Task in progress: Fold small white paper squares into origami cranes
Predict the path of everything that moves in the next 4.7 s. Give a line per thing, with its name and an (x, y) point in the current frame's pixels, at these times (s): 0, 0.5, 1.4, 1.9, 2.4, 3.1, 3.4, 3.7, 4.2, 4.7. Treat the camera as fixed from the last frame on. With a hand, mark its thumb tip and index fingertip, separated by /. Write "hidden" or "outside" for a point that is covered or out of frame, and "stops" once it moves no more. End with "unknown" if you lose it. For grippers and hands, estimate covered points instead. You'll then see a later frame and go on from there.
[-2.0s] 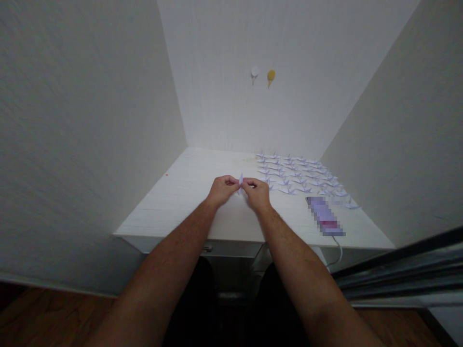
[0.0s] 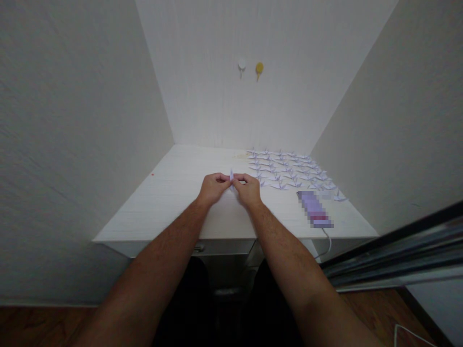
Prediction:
small white folded origami paper: (231, 178) (232, 179) (231, 181) (232, 182) (232, 183) (231, 185) (231, 186) (230, 184) (217, 178) (217, 177)
left hand: (234, 181)/(230, 182) (232, 181)/(230, 182) (230, 182)/(227, 175) (231, 182)/(228, 179) (234, 184)/(231, 179) (234, 184)/(231, 180) (234, 184)/(230, 181) (232, 182)/(228, 180) (219, 174)/(216, 172) (220, 174)/(216, 172)
right hand: (234, 180)/(232, 180) (234, 180)/(233, 180) (234, 180)/(238, 176) (232, 181)/(237, 177) (233, 181)/(235, 178) (233, 179)/(236, 179) (234, 179)/(237, 180) (238, 175)/(238, 175) (256, 181)/(255, 166) (255, 182)/(261, 182)

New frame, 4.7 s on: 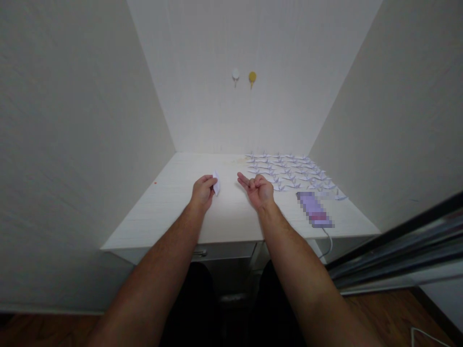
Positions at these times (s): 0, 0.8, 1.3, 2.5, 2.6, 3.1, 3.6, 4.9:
small white folded origami paper: (216, 184) (216, 186) (215, 184) (213, 183) (213, 183) (214, 184) (222, 186) (231, 191)
left hand: (219, 181)/(215, 179) (219, 181)/(216, 180) (217, 182)/(215, 178) (215, 181)/(206, 167) (215, 182)/(206, 167) (215, 181)/(206, 167) (223, 184)/(221, 176) (235, 192)/(230, 191)
right hand: (253, 186)/(258, 187) (256, 185)/(261, 187) (255, 185)/(260, 187) (255, 186)/(260, 187) (255, 186)/(259, 188) (255, 186)/(259, 187) (244, 183)/(244, 183) (233, 186)/(236, 187)

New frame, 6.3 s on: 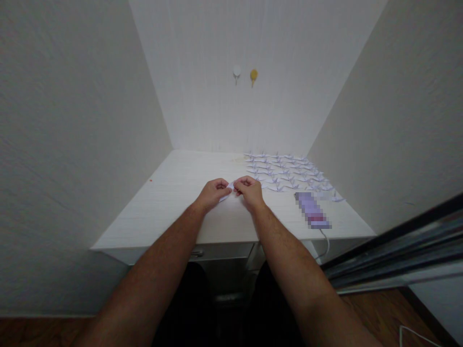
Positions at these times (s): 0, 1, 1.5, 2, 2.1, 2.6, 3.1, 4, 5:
left hand: (233, 190)/(228, 189) (233, 187)/(230, 188) (234, 188)/(230, 188) (230, 188)/(226, 185) (230, 186)/(226, 185) (230, 186)/(225, 185) (228, 185)/(226, 186) stops
right hand: (234, 183)/(236, 184) (232, 184)/(235, 186) (232, 185)/(235, 186) (229, 189)/(232, 186) (229, 189)/(232, 187) (229, 190)/(231, 191) stops

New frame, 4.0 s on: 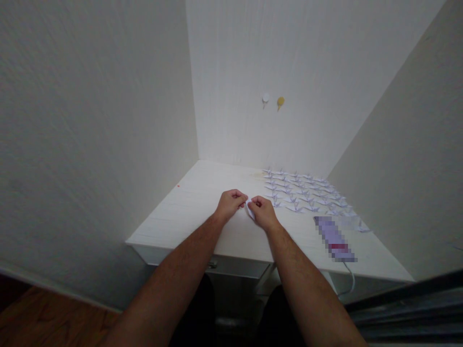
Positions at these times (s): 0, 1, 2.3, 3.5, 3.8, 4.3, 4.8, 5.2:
small white folded origami paper: (249, 208) (248, 208) (250, 221) (248, 240) (249, 242) (249, 238) (248, 210) (247, 196)
left hand: (248, 197)/(245, 200) (247, 197)/(244, 199) (246, 210)/(247, 212) (245, 229)/(245, 230) (247, 228)/(246, 229) (250, 226)/(244, 226) (249, 200)/(244, 200) (247, 187)/(242, 188)
right hand: (248, 204)/(250, 206) (248, 203)/(249, 206) (247, 213)/(247, 218) (247, 232)/(247, 234) (248, 234)/(248, 237) (246, 228)/(247, 231) (247, 207)/(247, 211) (246, 194)/(248, 197)

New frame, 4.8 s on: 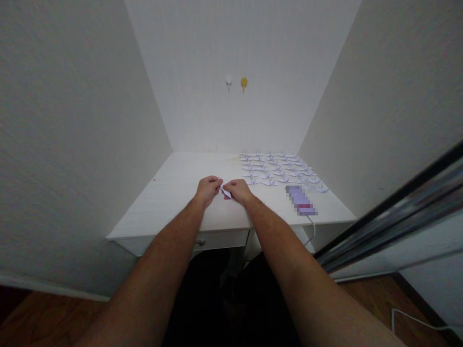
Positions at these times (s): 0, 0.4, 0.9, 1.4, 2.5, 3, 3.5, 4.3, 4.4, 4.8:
small white folded origami paper: (225, 191) (223, 179) (222, 175) (221, 173) (225, 174) stops
left hand: (224, 181)/(220, 183) (222, 171)/(217, 172) (224, 172)/(219, 172) (222, 171)/(216, 172) (224, 175)/(221, 173) (224, 174)/(220, 170) (225, 174)/(220, 173) stops
right hand: (224, 188)/(224, 192) (222, 177)/(224, 180) (221, 175)/(224, 178) (222, 176)/(224, 179) (227, 171)/(228, 174) (225, 172)/(230, 171) (224, 175)/(227, 174) stops

